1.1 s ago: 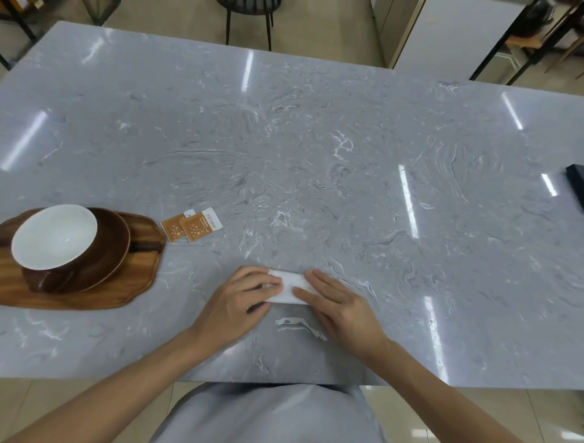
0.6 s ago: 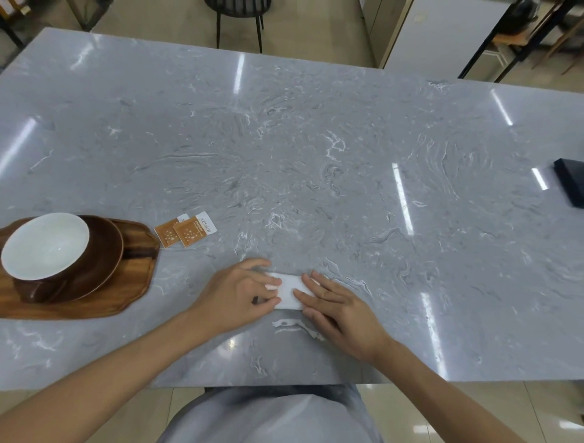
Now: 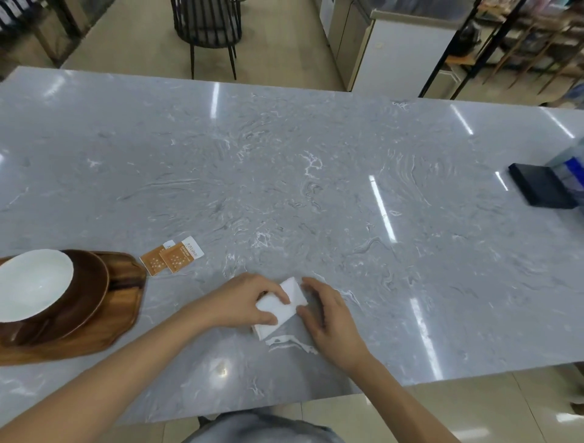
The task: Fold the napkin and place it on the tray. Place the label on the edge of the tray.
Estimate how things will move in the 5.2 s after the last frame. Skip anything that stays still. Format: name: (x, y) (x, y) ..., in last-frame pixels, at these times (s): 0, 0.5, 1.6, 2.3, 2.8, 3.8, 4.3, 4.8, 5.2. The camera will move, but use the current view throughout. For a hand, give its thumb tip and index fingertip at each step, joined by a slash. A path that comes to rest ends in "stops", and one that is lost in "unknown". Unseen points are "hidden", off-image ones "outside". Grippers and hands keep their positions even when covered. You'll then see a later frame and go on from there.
white folded napkin: (279, 308) (264, 315) outside outside outside outside outside stops
left hand: (277, 321)/(290, 304) (263, 316)/(270, 296) outside outside outside/(2, 284) outside outside outside (40, 239)/(64, 225)
right hand: (301, 306)/(303, 281) (271, 344)/(283, 311) outside outside outside outside outside outside (129, 266)/(135, 259)

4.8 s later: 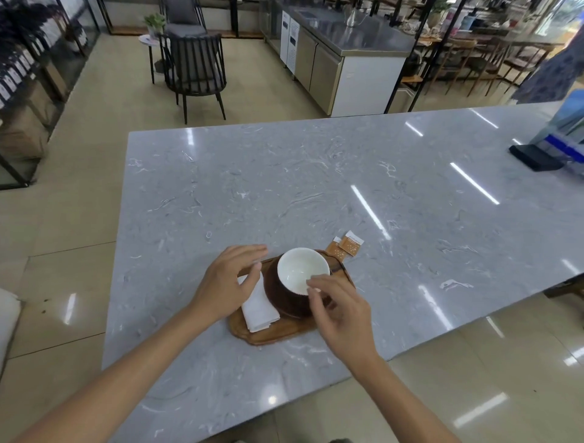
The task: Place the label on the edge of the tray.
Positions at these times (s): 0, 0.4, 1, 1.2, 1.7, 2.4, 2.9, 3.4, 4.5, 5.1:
orange and white label packet: (350, 243) (350, 243) (356, 240) (358, 241) (356, 221) (341, 226) (355, 242) (377, 255) (349, 271) (346, 275)
orange and white label packet: (335, 249) (335, 249) (335, 249) (335, 249) (335, 249) (340, 246) (372, 245) (376, 257) (349, 272) (347, 276)
left hand: (258, 265)/(267, 251) (325, 233)/(328, 223) (357, 233)/(346, 225) (360, 238)/(355, 234) (361, 223)/(360, 218) (346, 228)/(341, 222) (356, 244)/(350, 228) (376, 255)/(363, 239) (366, 294)/(351, 288) (367, 311)/(353, 294)
right hand: (315, 292)/(311, 285) (362, 246)/(359, 243) (353, 248)/(359, 239) (364, 246)/(363, 236) (367, 218)/(363, 223) (347, 251)/(343, 238) (376, 243)/(371, 231) (379, 254)/(370, 242) (355, 275)/(344, 263) (354, 281)/(341, 267)

